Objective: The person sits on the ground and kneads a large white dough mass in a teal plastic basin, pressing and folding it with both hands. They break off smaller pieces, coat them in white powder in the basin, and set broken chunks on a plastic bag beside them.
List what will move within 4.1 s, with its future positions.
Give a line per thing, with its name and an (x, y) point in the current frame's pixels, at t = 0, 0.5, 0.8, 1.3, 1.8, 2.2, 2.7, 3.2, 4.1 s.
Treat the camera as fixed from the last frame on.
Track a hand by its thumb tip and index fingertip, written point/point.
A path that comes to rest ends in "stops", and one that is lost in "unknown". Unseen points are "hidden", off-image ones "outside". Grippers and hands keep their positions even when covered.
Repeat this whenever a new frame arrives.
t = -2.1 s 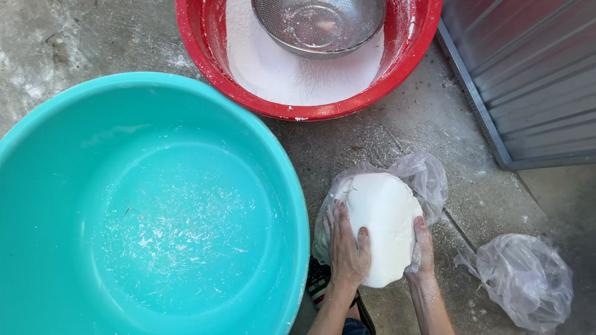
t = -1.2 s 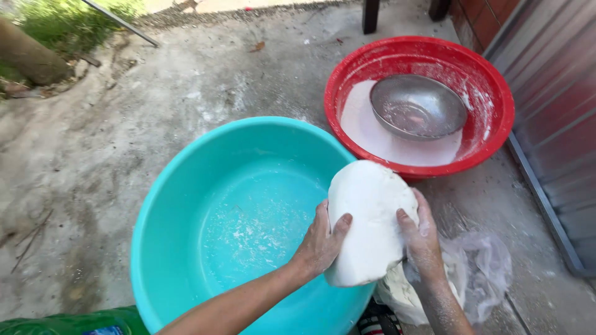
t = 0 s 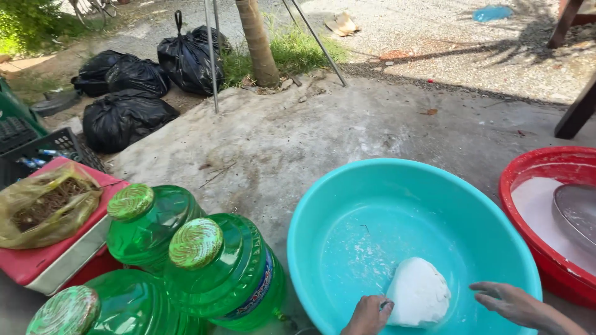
large white dough block: (418, 292) (418, 292) (404, 299) (415, 307) (423, 322) (424, 333) outside stops
left hand: (389, 307)/(386, 305) (403, 291)/(398, 284) outside/(381, 317) outside/(386, 327) outside/(390, 333) outside outside outside outside
right hand: (476, 296)/(472, 288) (411, 299)/(420, 301) (402, 326)/(424, 302) outside/(427, 318) outside (411, 331)/(420, 329) outside outside outside

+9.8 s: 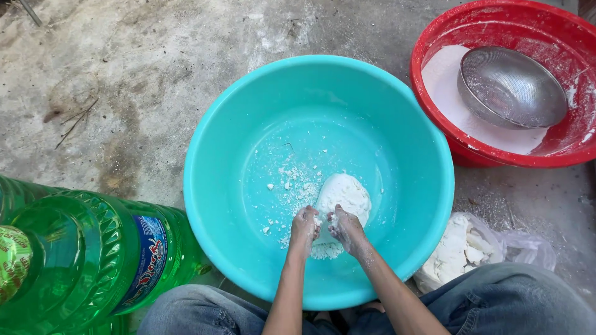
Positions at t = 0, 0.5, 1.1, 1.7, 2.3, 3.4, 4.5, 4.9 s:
left hand: (308, 207)/(317, 218) (312, 210)/(315, 220) (315, 219)/(317, 225) (346, 250)/(325, 203) (338, 243)/(330, 200) (345, 241)/(337, 198) (327, 212)/(325, 207) (328, 212)/(319, 203)
right hand: (338, 209)/(330, 218) (326, 215)/(326, 230) (326, 223)/(324, 232) (336, 219)/(360, 194) (345, 218)/(367, 200) (349, 218)/(366, 198) (331, 214)/(350, 202) (332, 212)/(351, 198)

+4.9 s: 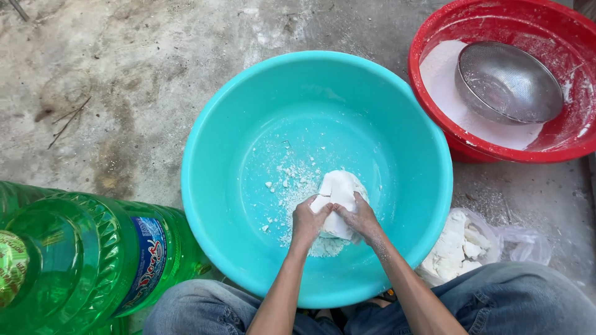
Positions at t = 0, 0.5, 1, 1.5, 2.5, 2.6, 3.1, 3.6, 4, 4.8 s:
small white dough piece: (319, 204) (324, 205) (329, 209) (329, 213) (327, 209) (326, 209) (317, 211) (317, 208) hidden hidden
left hand: (330, 207)/(320, 198) (333, 207)/(331, 204) (332, 203)/(340, 197) (323, 202)/(332, 206) (334, 209)/(336, 203) (333, 210)/(335, 204) (309, 198)/(314, 206) (315, 202)/(316, 202) (305, 199)/(307, 211) (316, 204)/(313, 194)
right hand: (334, 207)/(353, 194) (343, 212)/(358, 195) (335, 190)/(341, 179) (338, 199)/(322, 201) (335, 202)/(327, 202) (333, 203)/(326, 202) (332, 202)/(327, 208) (323, 211)/(321, 208) (326, 201)/(325, 219) (346, 197)/(361, 178)

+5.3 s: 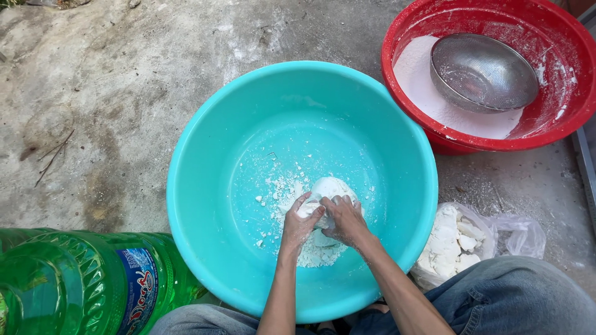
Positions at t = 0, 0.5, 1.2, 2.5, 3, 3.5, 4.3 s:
left hand: (324, 211)/(310, 194) (307, 208)/(308, 204) (310, 203)/(310, 207) (299, 210)/(309, 218) (289, 204)/(294, 199) (288, 211)/(294, 209) (291, 204)/(300, 207)
right hand: (327, 232)/(327, 201) (318, 229)/(327, 193) (318, 198)/(323, 206) (307, 205)/(311, 204) (298, 218)/(308, 227) (296, 224)/(303, 221) (305, 212)/(302, 207)

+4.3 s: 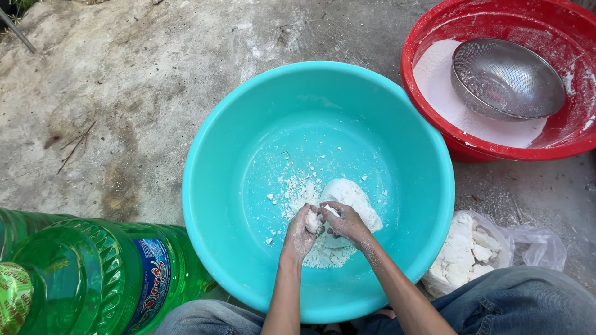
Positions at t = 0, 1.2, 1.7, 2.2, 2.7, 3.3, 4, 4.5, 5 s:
small white dough piece: (317, 219) (315, 220) (322, 217) (319, 219) (333, 214) (336, 204) (316, 218) (318, 211) (326, 220)
left hand: (307, 205)/(315, 208) (304, 209)/(314, 214) (318, 207)/(324, 207) (309, 207)/(319, 211) (336, 204)/(334, 208) (340, 206)/(336, 203) (307, 211)/(320, 216) (323, 207)/(322, 206) (315, 202)/(326, 205)
right hand: (322, 213)/(318, 208) (320, 213)/(316, 219) (331, 200)/(326, 195) (315, 215)/(313, 203) (354, 191)/(335, 207) (355, 185)/(330, 196) (321, 211)/(312, 208) (332, 199)/(318, 199) (355, 194)/(343, 199)

